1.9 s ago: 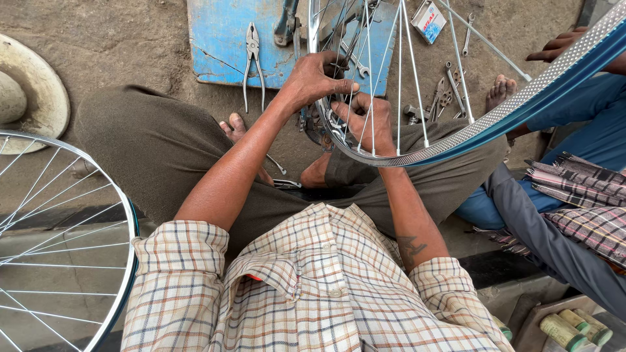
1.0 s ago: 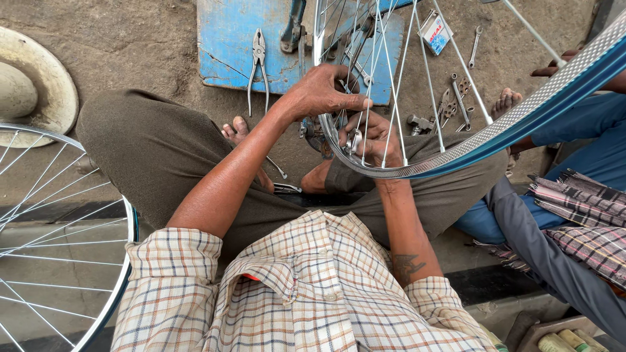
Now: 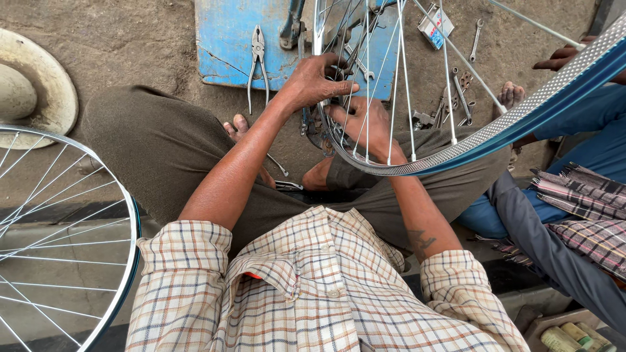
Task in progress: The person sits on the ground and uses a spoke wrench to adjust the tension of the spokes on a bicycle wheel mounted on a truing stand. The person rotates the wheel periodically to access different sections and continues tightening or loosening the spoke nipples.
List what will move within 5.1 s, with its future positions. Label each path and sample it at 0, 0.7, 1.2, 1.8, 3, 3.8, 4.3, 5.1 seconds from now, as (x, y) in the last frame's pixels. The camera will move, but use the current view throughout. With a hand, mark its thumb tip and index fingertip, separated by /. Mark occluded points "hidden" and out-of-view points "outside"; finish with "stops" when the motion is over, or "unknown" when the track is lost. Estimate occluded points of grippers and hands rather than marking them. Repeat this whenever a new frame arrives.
ring-shaped metal spoke wrench: (335, 119) (356, 106) hidden hidden hidden (360, 140) (345, 139) (345, 114)
left hand: (355, 93)/(340, 64) (354, 109)/(339, 63) (360, 115)/(347, 77) (359, 115)/(344, 83) (349, 85)/(348, 73) (374, 91)/(369, 87) (361, 75)/(341, 57) (347, 73)/(335, 35)
right hand: (330, 110)/(350, 124) (359, 102)/(360, 92) (342, 106)/(343, 95) (341, 113)/(342, 105) (330, 100)/(346, 93) (378, 136)/(355, 126) (333, 123)/(348, 122) (351, 109)/(355, 96)

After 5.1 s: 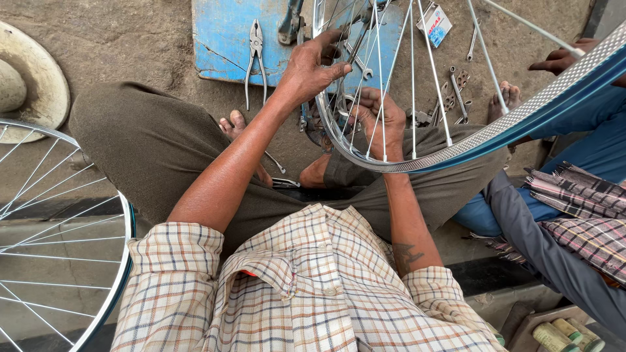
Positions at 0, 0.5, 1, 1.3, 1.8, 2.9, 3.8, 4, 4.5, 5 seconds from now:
blue-rimmed spoked bicycle wheel with patterned rim: (442, 72) (443, 75) (438, 66) (435, 63) (444, 28) (454, 21) (440, 65) (442, 67) stops
ring-shaped metal spoke wrench: (347, 112) (337, 110) (340, 112) (340, 114) (345, 116) (367, 122) (343, 104) (345, 107) (351, 113) (349, 111)
left hand: (350, 70)/(338, 30) (351, 72)/(337, 34) (347, 90)/(338, 93) (344, 95)/(340, 93) (346, 105)/(333, 100) (367, 129)/(368, 110) (358, 73)/(346, 65) (370, 83)/(347, 40) (361, 79)/(345, 30) (355, 88)/(347, 88)
right hand: (354, 107)/(358, 94) (342, 107)/(344, 99) (346, 109)/(347, 102) (345, 112)/(348, 104) (352, 113)/(347, 107) (387, 136)/(379, 125) (345, 102)/(348, 88) (369, 86)/(367, 78) (358, 113)/(361, 101) (350, 115)/(354, 107)

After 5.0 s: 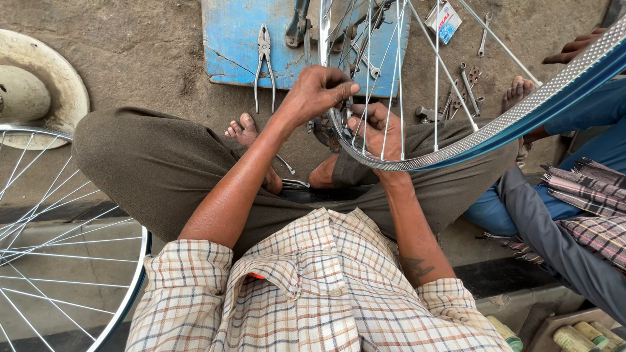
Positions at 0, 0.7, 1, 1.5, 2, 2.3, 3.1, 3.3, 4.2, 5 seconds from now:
blue-rimmed spoked bicycle wheel with patterned rim: (445, 70) (435, 68) (437, 66) (443, 63) (439, 58) (444, 58) (434, 61) (433, 63) (446, 72) (447, 81)
ring-shaped metal spoke wrench: (347, 116) (347, 124) (350, 131) (358, 135) (352, 130) (350, 134) (350, 121) (348, 117) (364, 106) (382, 121)
left hand: (353, 93)/(346, 92) (351, 120)/(343, 107) (361, 113)/(340, 116) (354, 134)/(368, 124) (358, 122)/(341, 101) (365, 122)/(360, 116) (352, 129)/(340, 115) (349, 125)/(337, 111) (350, 70)/(330, 25) (365, 113)/(345, 69)
right hand: (348, 121)/(352, 112) (356, 132)/(354, 120) (359, 123)/(352, 118) (378, 137)/(357, 133) (356, 130)/(348, 125) (361, 126)/(350, 122) (353, 133)/(352, 111) (353, 129)/(351, 101) (372, 102)/(372, 94) (390, 119)/(391, 110)

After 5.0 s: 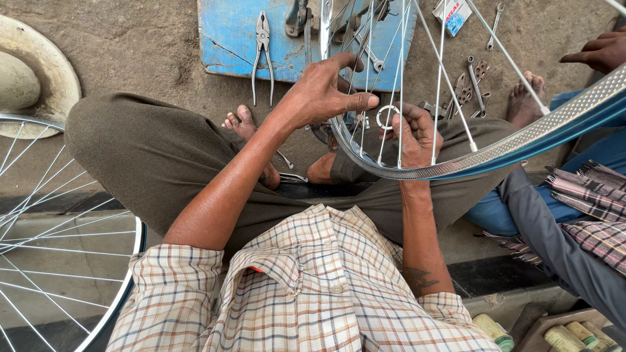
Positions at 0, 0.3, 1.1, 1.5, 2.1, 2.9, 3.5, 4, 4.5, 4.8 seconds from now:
blue-rimmed spoked bicycle wheel with patterned rim: (458, 78) (461, 75) (458, 67) (452, 58) (447, 56) (453, 64) (454, 67) (455, 66) (451, 69) (455, 73)
ring-shaped metal spoke wrench: (388, 117) (375, 123) (360, 116) (347, 114) (351, 118) (370, 104) (378, 108) (379, 113) stops
left hand: (371, 109)/(353, 62) (366, 103)/(352, 52) (366, 97)/(355, 65) (363, 88)/(340, 106) (360, 106)/(346, 104) (365, 69)/(351, 22) (353, 50)/(332, 21) (351, 52)/(335, 15) (357, 48)/(335, 17) (361, 71)/(342, 32)
right hand: (397, 115)/(398, 107) (382, 122)/(385, 110) (354, 113)/(353, 99) (353, 121)/(353, 104) (363, 102)/(347, 108) (375, 102)/(379, 90) (380, 111)/(387, 98) (384, 114)/(391, 101) stops

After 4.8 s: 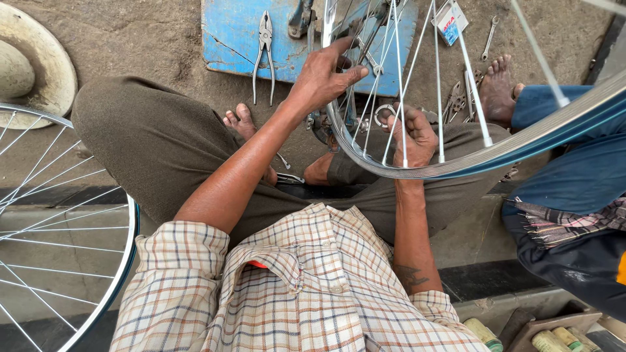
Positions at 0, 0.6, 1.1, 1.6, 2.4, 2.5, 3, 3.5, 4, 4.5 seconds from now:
blue-rimmed spoked bicycle wheel with patterned rim: (458, 78) (462, 77) (461, 79) (457, 72) (444, 49) stops
ring-shaped metal spoke wrench: (385, 115) (370, 111) (357, 101) (350, 107) (353, 107) (353, 106) (356, 104) (354, 101) (352, 109) (352, 110)
left hand: (366, 73)/(349, 35) (359, 75)/(346, 30) (362, 77)/(348, 33) (365, 77)/(346, 48) (358, 93)/(355, 92) (358, 93)/(354, 93) (361, 97)/(353, 88) (358, 87)/(353, 81) (356, 107)/(352, 97) (356, 108)/(343, 98)
right hand: (392, 115)/(397, 104) (376, 114)/(382, 100) (360, 103)/(365, 92) (352, 108)/(355, 96) (360, 104)/(362, 93) (359, 104)/(361, 93) (359, 101)/(363, 80) (356, 103)/(363, 79) (360, 111)/(356, 101) (360, 116)/(361, 104)

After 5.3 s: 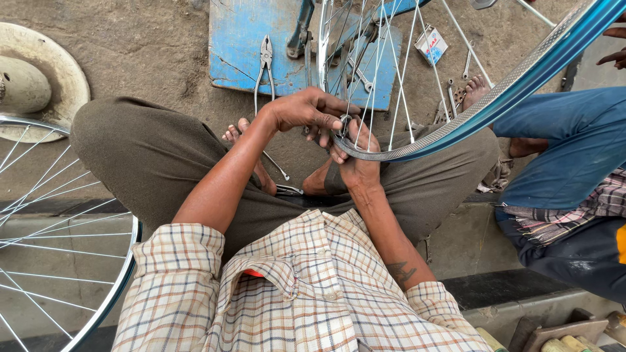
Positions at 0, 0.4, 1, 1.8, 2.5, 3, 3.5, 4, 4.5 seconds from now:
blue-rimmed spoked bicycle wheel with patterned rim: (432, 65) (430, 69) (438, 82) (447, 97) (448, 104) (445, 98) (426, 87) (438, 88) (446, 92)
ring-shaped metal spoke wrench: (345, 126) (345, 120) (341, 104) (366, 111) (387, 117) (386, 121) (396, 134) (589, 212) hidden
left hand: (339, 123)/(351, 110) (342, 130)/(340, 113) (341, 111)/(329, 102) (376, 90)/(361, 44) (353, 78)/(337, 55) (344, 54)/(332, 37) (363, 54)/(351, 26) (309, 107)/(308, 119) (303, 112)/(304, 112)
right hand: (358, 121)/(347, 120) (353, 128)/(352, 112) (347, 121)/(345, 97) (345, 124)/(343, 114) (387, 119)/(389, 114) (384, 125)/(388, 119) (401, 135)/(399, 128) outside/(586, 176) (336, 200)/(334, 189)

